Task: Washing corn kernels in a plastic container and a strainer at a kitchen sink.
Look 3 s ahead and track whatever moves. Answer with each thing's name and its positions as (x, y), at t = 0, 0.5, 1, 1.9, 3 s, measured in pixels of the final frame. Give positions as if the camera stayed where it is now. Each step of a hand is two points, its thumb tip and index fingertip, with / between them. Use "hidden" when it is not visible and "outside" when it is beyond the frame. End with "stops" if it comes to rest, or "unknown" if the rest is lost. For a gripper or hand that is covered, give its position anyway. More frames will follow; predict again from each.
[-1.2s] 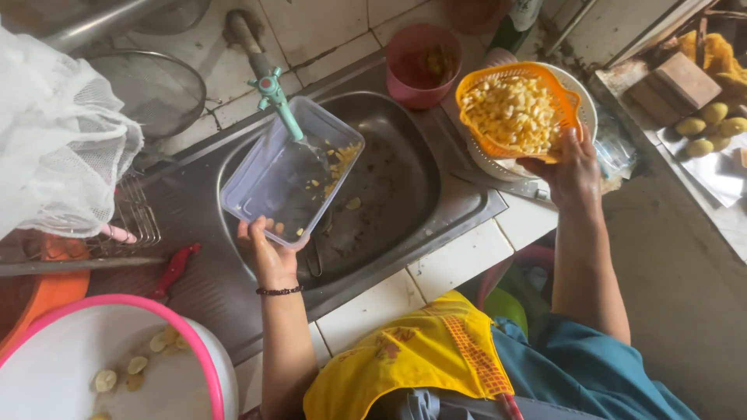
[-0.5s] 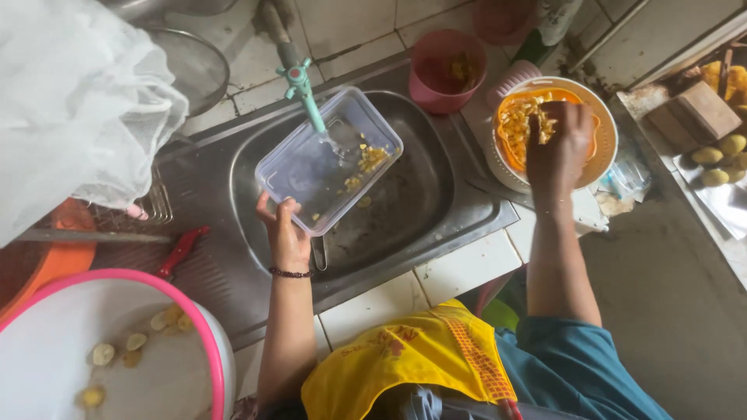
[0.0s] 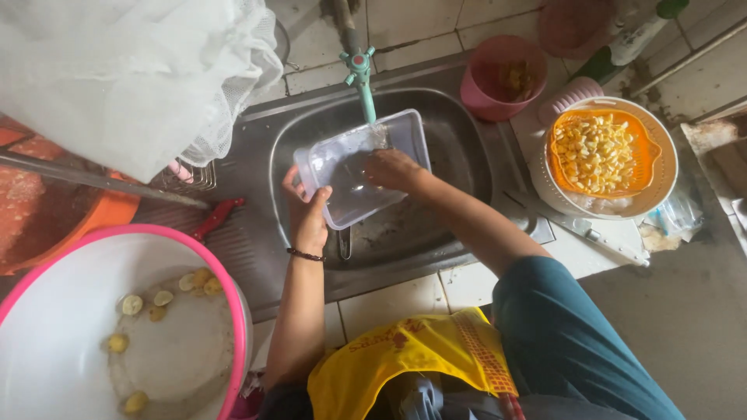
clear plastic container: (362, 169) (366, 179) (375, 173) (430, 101) outside
mint green tap handle: (358, 64) (358, 64) (358, 64) (358, 64) (375, 48)
left hand: (327, 190)/(297, 168) (317, 178)/(294, 151) (322, 152)/(310, 138) (376, 138)/(394, 136) (384, 65)/(377, 30)
right hand: (365, 184)/(363, 180) (416, 143)/(414, 107) (414, 175)/(404, 151) (453, 141)/(481, 109) (677, 174)/outside

